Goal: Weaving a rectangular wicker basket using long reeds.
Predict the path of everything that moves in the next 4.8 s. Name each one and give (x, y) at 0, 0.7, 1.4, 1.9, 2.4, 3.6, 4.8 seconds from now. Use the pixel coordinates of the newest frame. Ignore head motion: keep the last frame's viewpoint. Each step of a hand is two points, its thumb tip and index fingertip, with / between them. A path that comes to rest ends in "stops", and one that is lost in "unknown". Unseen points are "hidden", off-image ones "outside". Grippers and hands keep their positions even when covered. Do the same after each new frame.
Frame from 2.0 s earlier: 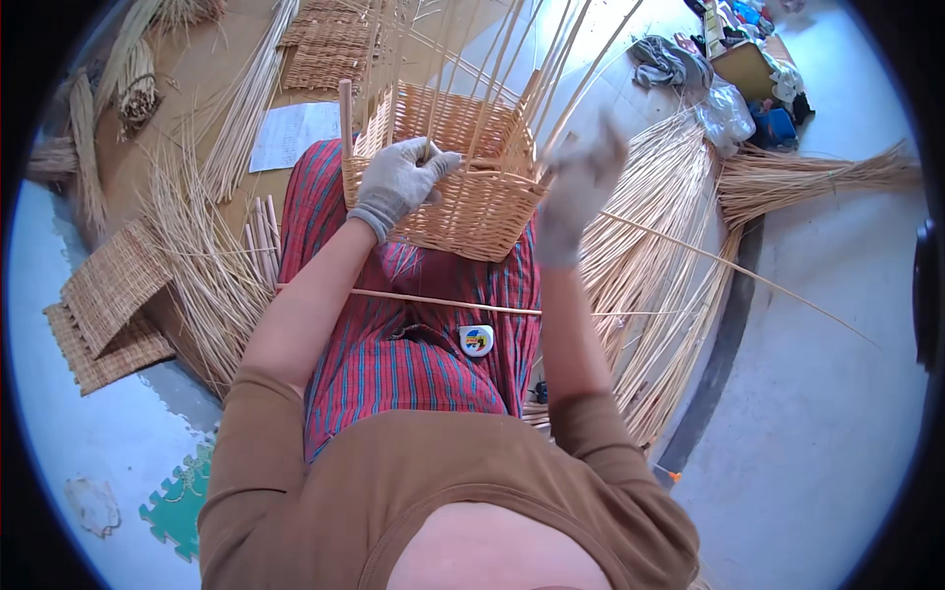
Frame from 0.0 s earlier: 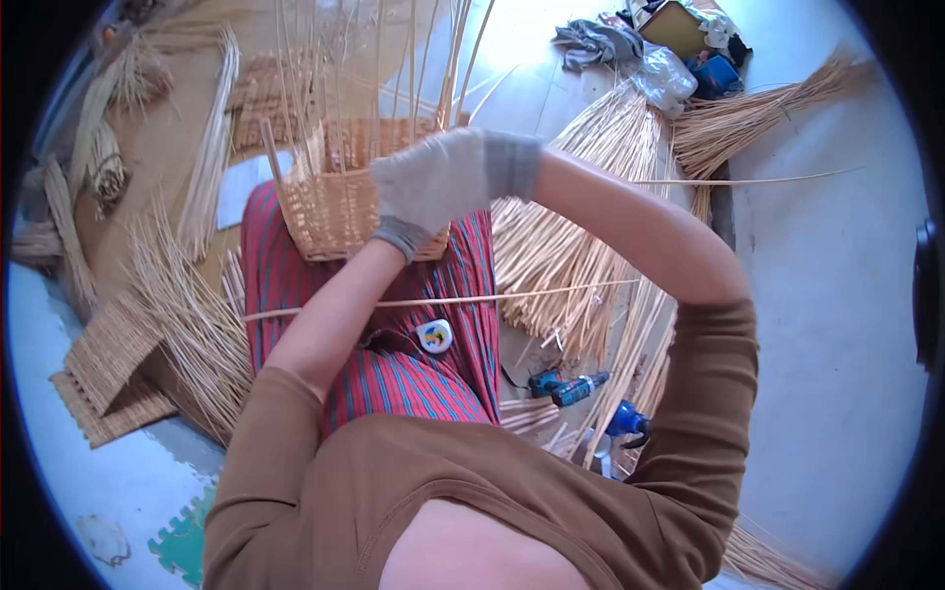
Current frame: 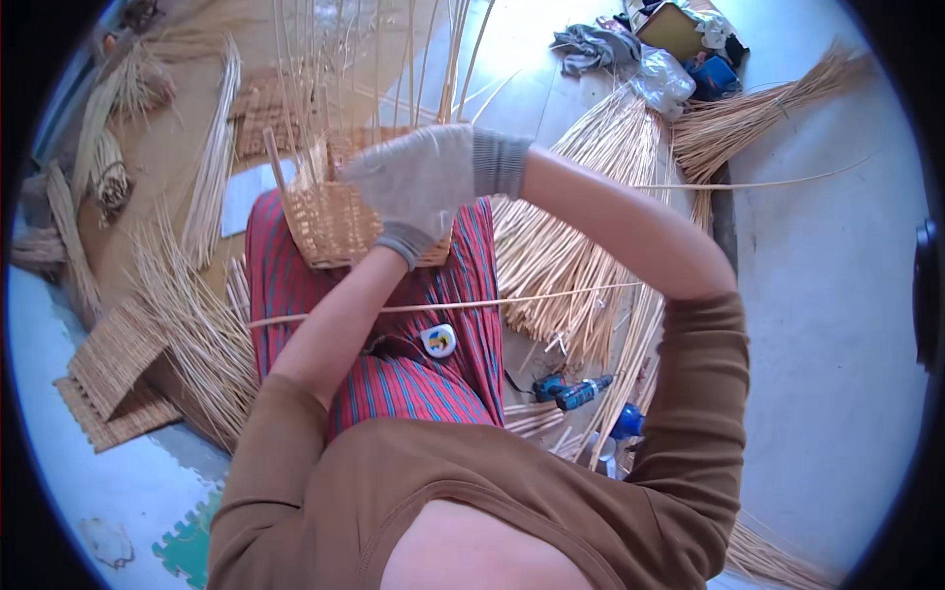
long weaving reed: (475, 106) (513, 56) hidden hidden hidden hidden hidden
long weaving reed: (450, 305) (450, 305) (449, 253) (448, 207) (459, 233) (389, 160) (424, 76)
left hand: (436, 191)/(432, 157) (514, 106)/(497, 54) (236, 249)/(240, 247) (286, 204)/(279, 182) (303, 203)/(295, 179) (349, 186)/(345, 188) (411, 168)/(400, 179)
right hand: (418, 221)/(393, 215) (447, 154)/(472, 148) (508, 211)/(500, 202) (445, 213)/(470, 215) (423, 223)/(452, 234) (407, 160)/(417, 148) (451, 108)/(470, 71)

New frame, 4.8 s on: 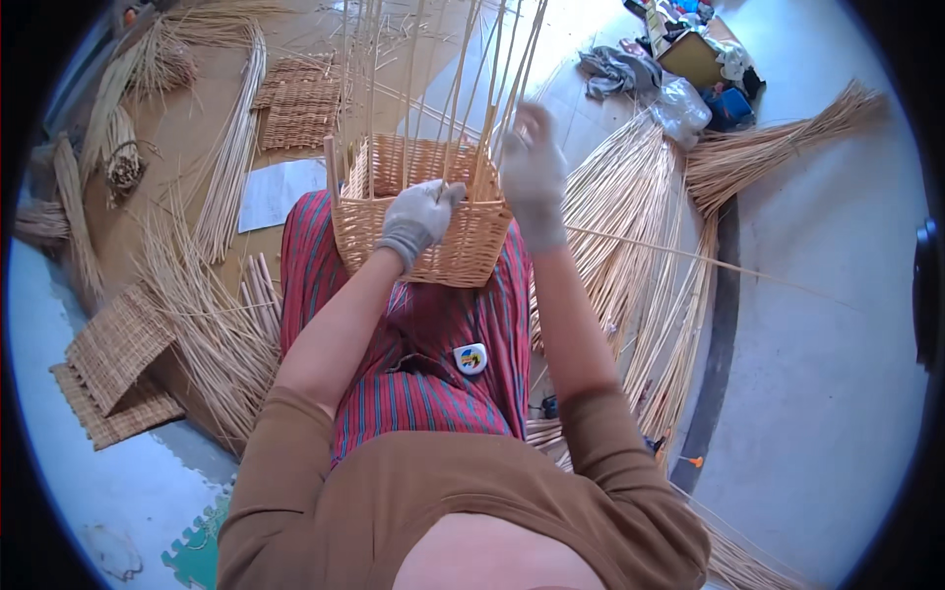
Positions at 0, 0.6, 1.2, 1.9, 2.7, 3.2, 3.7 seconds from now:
rectangular wicker basket: (419, 206) (422, 218) (407, 179) (434, 206) (436, 217) (427, 212) (427, 212)
long weaving reed: (514, 111) (237, 100) (237, 100) (237, 100) hidden hidden hidden
left hand: (459, 186)/(445, 195) (344, 157)/(322, 138) (483, 210)/(495, 232) (442, 219)/(436, 177) (414, 228)/(433, 193) (473, 329)/(483, 320) (471, 330)/(474, 326)
right hand: (509, 134)/(532, 101) (447, 276)/(448, 269) (477, 221)/(491, 221) (552, 207)/(492, 196) (537, 305)/(531, 300) (502, 379)/(502, 380) (541, 335)/(534, 345)

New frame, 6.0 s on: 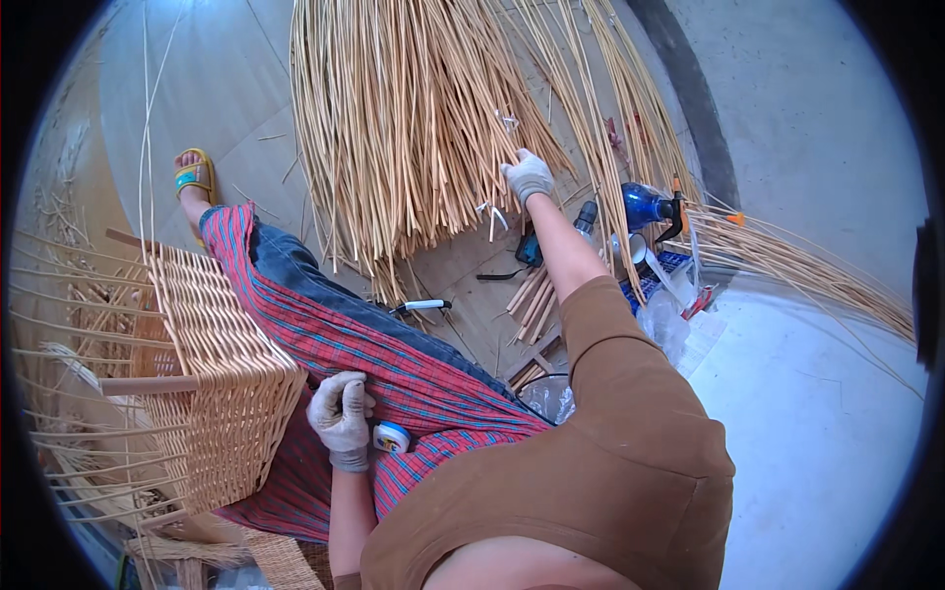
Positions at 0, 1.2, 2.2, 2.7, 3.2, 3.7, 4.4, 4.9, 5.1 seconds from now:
rectangular wicker basket: (214, 376) (214, 376) (204, 427) (207, 429) (207, 429) (208, 419) (208, 430) stops
small bunch of reeds: (487, 118) (474, 158) (371, 308) (311, 416) (317, 451) (317, 451) (317, 451) (325, 409) (325, 398)
long weaving reed: hidden hidden hidden (273, 570) (209, 523) (131, 566) outside outside outside
long weaving reed: hidden hidden hidden hidden hidden hidden hidden (300, 441) (275, 446)
left hand: (358, 381)/(359, 377) (347, 378)/(352, 369) (265, 520)/(236, 513) (322, 445)/(300, 441) (179, 433)/(154, 420) (196, 384)/(207, 384) (170, 381)/(179, 387) (291, 481)/(267, 474) (259, 493)/(249, 487)
right hand: (502, 164)/(515, 154) (480, 221)/(475, 229) (269, 533)/(234, 521) (274, 368)/(270, 359) (209, 336)/(199, 331) (121, 387)/(78, 386) (198, 347)/(193, 335) (307, 472)/(317, 471) (311, 488)/(320, 485)

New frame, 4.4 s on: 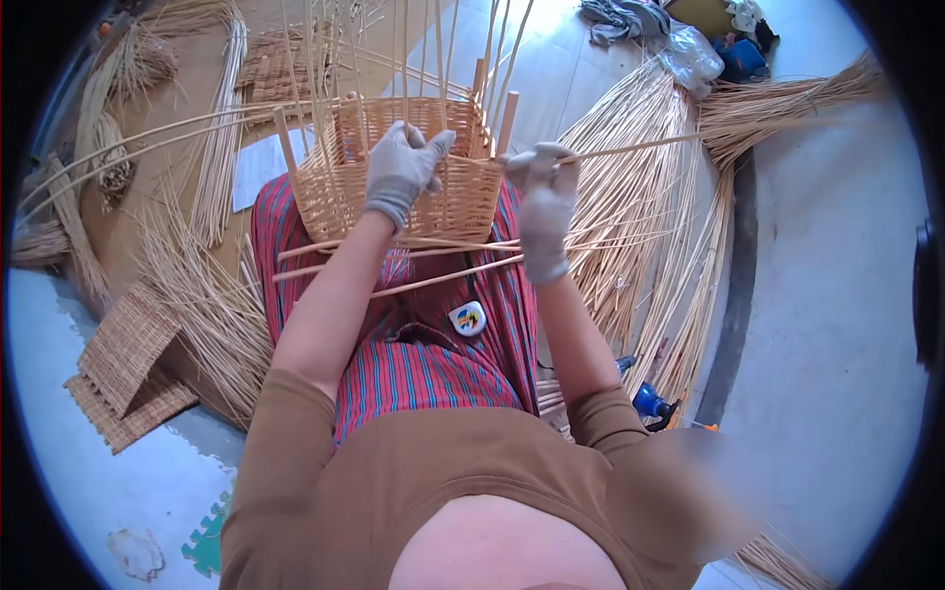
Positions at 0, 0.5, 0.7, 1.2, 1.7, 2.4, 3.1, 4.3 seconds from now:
small bunch of reeds: (472, 257) (480, 259) (487, 255) (493, 255) (454, 257) stops
long weaving reed: hidden (450, 249) (458, 226) (512, 121) (530, 186) (564, 137) (527, 148) (595, 147)
left hand: (453, 134)/(421, 143) (386, 261)/(378, 239) (358, 233)/(369, 220) (316, 189)/(320, 166) (335, 200)/(358, 179) (395, 163)/(367, 106) (402, 151)/(391, 163) (496, 161)/(493, 102)
right hand: (542, 154)/(538, 150) (417, 269)/(402, 283) (419, 272)/(403, 287) (370, 281)/(362, 267) (471, 183)/(478, 148) (521, 140)/(523, 136) (526, 137)/(540, 111) (606, 139)/(618, 124)

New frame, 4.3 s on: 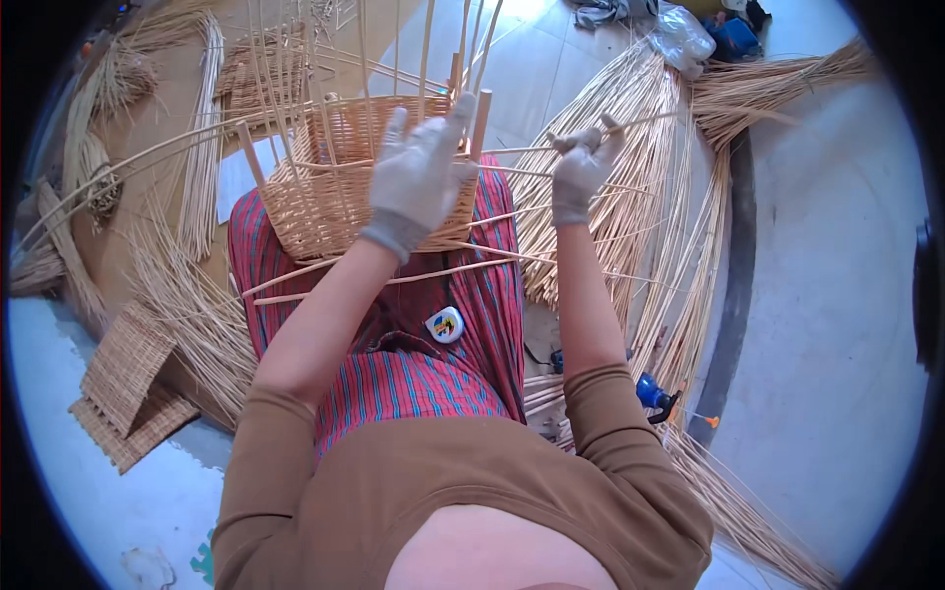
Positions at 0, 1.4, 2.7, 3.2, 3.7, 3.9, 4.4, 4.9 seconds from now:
rectangular wicker basket: (362, 180) (378, 169) (367, 178) (362, 174) (373, 176) (375, 178) (370, 175) (385, 174)
long weaving reed: (576, 140) (631, 21) (496, 184) (478, 168) (495, 148) (305, 46) (549, 143) (463, 45)
left hand: (468, 163)/(459, 102) (547, 88)/(539, 39) (280, 195)/(267, 171) (281, 186)/(267, 160) (332, 168)/(330, 175) (336, 159)/(333, 167) (352, 138)/(327, 161) (419, 148)/(412, 170)
right hand: (587, 131)/(600, 115) (471, 131)/(486, 130) (480, 174)/(480, 176) (445, 162)/(448, 163) (428, 145)/(433, 131) (333, 64)/(337, 5) (457, 149)/(458, 144) (469, 57)/(472, 35)

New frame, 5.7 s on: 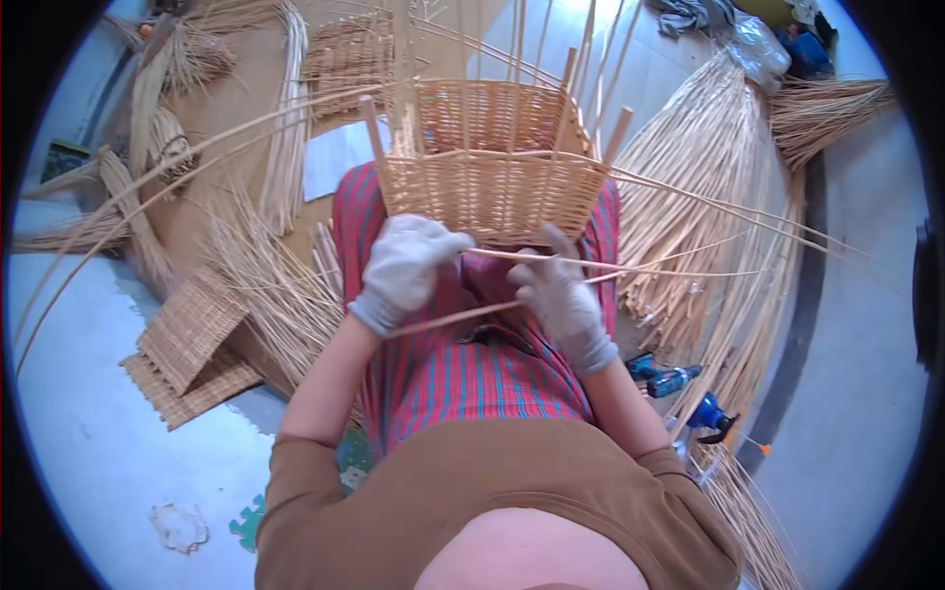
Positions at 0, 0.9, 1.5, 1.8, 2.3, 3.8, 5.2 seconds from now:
rectangular wicker basket: (490, 162) (490, 162) (485, 162) (484, 165) (474, 165) (485, 164) (468, 163)
long weaving reed: (576, 263) (439, 352) (593, 176) (595, 160) (487, 58) (691, 131) (690, 196)
left hand: (447, 256)/(463, 242) (355, 115)/(393, 114) (329, 107)/(381, 145) (403, 159)/(402, 151) (415, 154)/(402, 155) (494, 113)/(451, 112) (565, 182)/(575, 132)
right hand: (557, 256)/(536, 241) (367, 299)/(366, 286) (498, 165)/(515, 169) (505, 160)/(524, 153) (465, 100)/(484, 53) (596, 149)/(602, 143) (513, 189)/(497, 167)

